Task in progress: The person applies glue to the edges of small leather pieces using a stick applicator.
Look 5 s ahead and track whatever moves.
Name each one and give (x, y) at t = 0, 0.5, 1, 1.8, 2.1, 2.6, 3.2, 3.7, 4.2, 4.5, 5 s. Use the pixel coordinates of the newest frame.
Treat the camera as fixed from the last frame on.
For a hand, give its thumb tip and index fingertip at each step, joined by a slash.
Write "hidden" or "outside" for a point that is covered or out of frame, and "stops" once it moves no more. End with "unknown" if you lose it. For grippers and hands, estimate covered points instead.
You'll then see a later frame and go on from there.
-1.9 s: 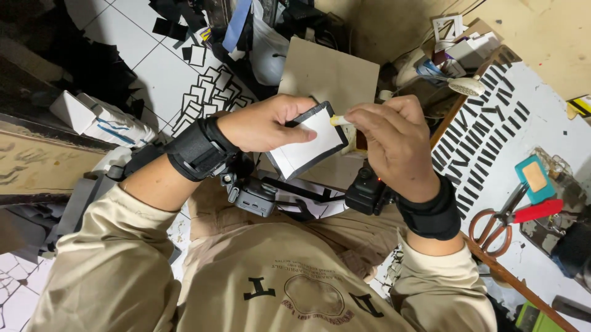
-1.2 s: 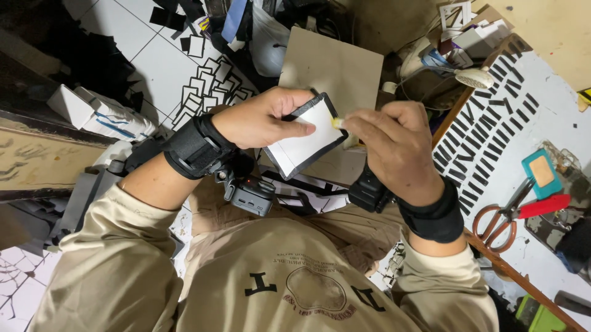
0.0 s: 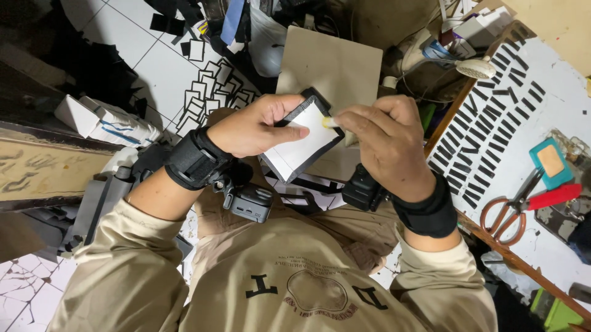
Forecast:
white glue applicator stick: (335, 122) (357, 122) (324, 123) (347, 122) (343, 121) (340, 119) (318, 93) (326, 99) (382, 122) (393, 120) (382, 120)
black-edged white leather piece: (302, 138) (298, 138) (295, 141) (293, 139) (287, 138) (197, 136) (177, 79) (194, 54) stops
black-edged white leather piece: hidden hidden hidden hidden hidden hidden hidden hidden (302, 99) (321, 101) (322, 104)
left hand: (309, 135)/(321, 125) (299, 133)/(311, 122) (290, 131)/(304, 121) (286, 132)/(300, 120) (280, 130)/(294, 118) (181, 132)/(173, 122) (153, 71)/(144, 66) (119, 73)/(121, 80) (236, 69)/(225, 77) (314, 119)/(307, 102) (313, 126)/(304, 90)
right hand: (355, 125)/(340, 118) (372, 122)/(371, 118) (342, 137)/(324, 127) (361, 124)/(358, 123) (358, 123)/(358, 120) (347, 116)/(351, 115) (325, 91)/(322, 87) (333, 97)/(331, 92) (393, 125)/(393, 115) (400, 124)/(400, 115) (385, 119)/(380, 115)

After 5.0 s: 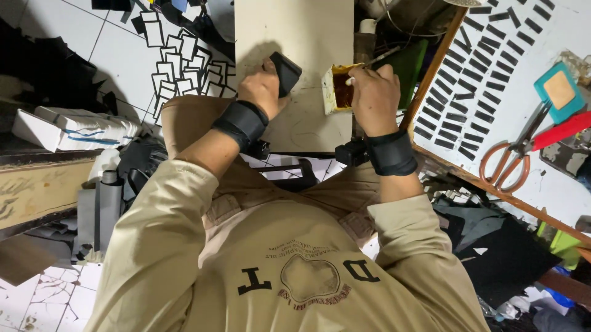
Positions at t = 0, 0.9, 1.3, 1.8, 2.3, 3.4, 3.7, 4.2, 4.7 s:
white glue applicator stick: (352, 80) (359, 96) (433, 73) (374, 85) (310, 84) (317, 102) (293, 92) (290, 102) (296, 108)
black-edged white leather piece: (285, 73) (247, 82) (243, 77) (266, 92) (264, 92) (266, 94) stops
left hand: (284, 98)/(265, 59) (248, 88)/(245, 60) (238, 83)/(232, 72) (264, 96)/(266, 81) (255, 100)/(262, 75) (251, 103)/(259, 79) stops
right hand: (355, 78)/(349, 74) (366, 92)/(364, 85) (447, 72)/(447, 65) (389, 89)/(387, 74) (326, 88)/(320, 75) (340, 105)/(325, 94) (327, 100)/(302, 90) (317, 113)/(294, 100) (325, 116)/(299, 105)

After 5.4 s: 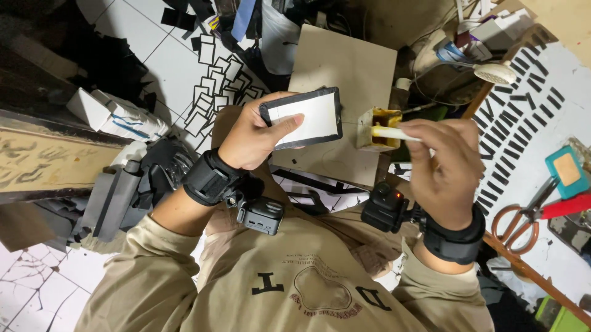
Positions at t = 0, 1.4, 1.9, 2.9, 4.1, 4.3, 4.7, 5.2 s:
white glue applicator stick: (395, 134) (337, 94) (347, 99) (393, 117) (427, 109) (381, 108) (327, 100) (327, 105)
black-edged white leather piece: (302, 118) (179, 63) (195, 53) stops
black-edged white leather piece: hidden (301, 100) (301, 100) (324, 98) (303, 118) (298, 121) (298, 126) (297, 127)
left hand: (299, 119)/(306, 103) (152, 54)/(140, 62) (127, 59)/(127, 68) (314, 107)/(315, 90) (316, 114)/(328, 104) (313, 117)/(323, 110) (311, 121)/(320, 116) (310, 122)/(319, 116)
right hand: (406, 135)/(407, 127) (344, 96)/(345, 89) (355, 102)/(355, 97) (396, 117)/(394, 113) (440, 107)/(437, 99) (395, 107)/(390, 102) (347, 104)/(333, 97) (355, 114)/(332, 104)

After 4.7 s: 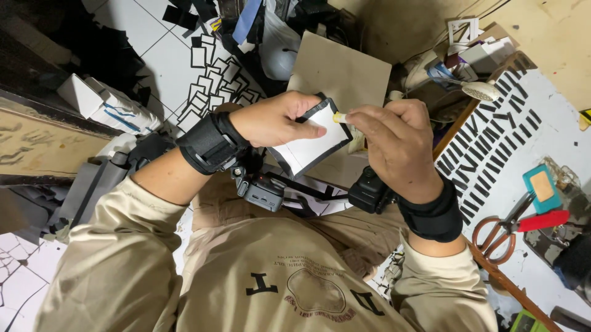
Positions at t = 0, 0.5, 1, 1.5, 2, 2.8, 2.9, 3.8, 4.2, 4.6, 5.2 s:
white glue applicator stick: (344, 118) (342, 122) (344, 121) (341, 122) (344, 124) (370, 125) (355, 125) (358, 119) (340, 110) (341, 108) (374, 119)
black-edged white leather piece: (310, 137) (308, 139) (309, 141) (308, 142) (305, 141) (303, 144) (303, 144) (216, 129) (184, 123) (190, 61) (190, 61)
left hand: (324, 135)/(332, 131) (323, 135)/(331, 131) (323, 137)/(333, 131) (322, 136)/(332, 130) (321, 134)/(329, 128) (319, 136)/(327, 129) (319, 136)/(327, 131) (205, 123)/(199, 103) (164, 112)/(157, 106) (138, 71)/(124, 71) (172, 45)/(168, 57)
right hand: (361, 123)/(350, 116) (366, 132)/(348, 122) (372, 129)/(353, 121) (361, 128)/(350, 120) (369, 129)/(354, 121) (382, 127)/(381, 118) (369, 128)/(364, 118) (366, 117)/(367, 115) (349, 108)/(348, 102) (348, 108)/(347, 102) (383, 121)/(381, 118)

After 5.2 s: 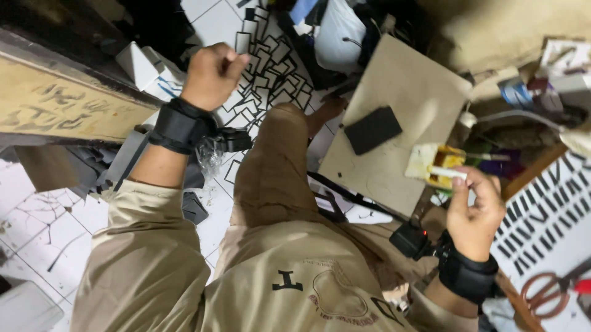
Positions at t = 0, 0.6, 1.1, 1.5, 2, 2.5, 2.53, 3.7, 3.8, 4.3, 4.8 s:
white glue applicator stick: (448, 172) (465, 174) (456, 166) (462, 173) (517, 187) (469, 187) (465, 185) (450, 183) (449, 186) (443, 194) (454, 199)
black-edged white leather piece: (372, 130) (391, 124) (392, 126) (387, 129) (394, 171) (401, 185) (401, 184) (399, 192) (398, 190) (394, 187) (393, 184)
left hand: (243, 57)/(237, 68) (379, 141)/(378, 118) (378, 145)/(381, 115) (393, 117)/(406, 115) (403, 166)/(419, 155) (413, 183)/(419, 179) (413, 184)/(420, 180) (410, 187)/(418, 183) (409, 186)/(419, 183) (407, 183)/(418, 177) (404, 183)/(414, 177)
right hand: (458, 177)/(457, 173) (473, 177)/(475, 169) (458, 169)/(453, 161) (473, 171)/(472, 166) (523, 193)/(523, 183) (488, 196)/(486, 189) (485, 195)/(483, 188) (469, 199)/(461, 188) (467, 202)/(459, 190) (462, 209)/(451, 195) (479, 212)/(466, 203)

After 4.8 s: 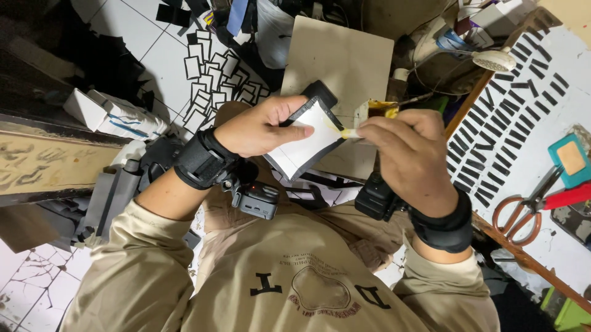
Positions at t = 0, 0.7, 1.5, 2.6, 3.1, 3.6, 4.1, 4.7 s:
white glue applicator stick: (352, 134) (337, 124) (344, 133) (382, 124) (333, 110) (329, 98) (385, 108) (408, 116)
black-edged white leather piece: (304, 138) (303, 142) (303, 140) (245, 125) (172, 125) hidden hidden hidden
left hand: (313, 134)/(323, 127) (314, 136)/(327, 126) (312, 135)/(327, 122) (244, 123)/(243, 102) (166, 129)/(162, 125) (126, 92)/(127, 94) (166, 65)/(162, 79) (333, 112)/(327, 88)
right hand: (377, 139)/(359, 132) (360, 135)/(344, 126) (368, 139)/(352, 131) (389, 120)/(394, 117) (341, 106)/(341, 106) (335, 97)/(336, 94) (395, 112)/(394, 108) (415, 119)/(412, 111)

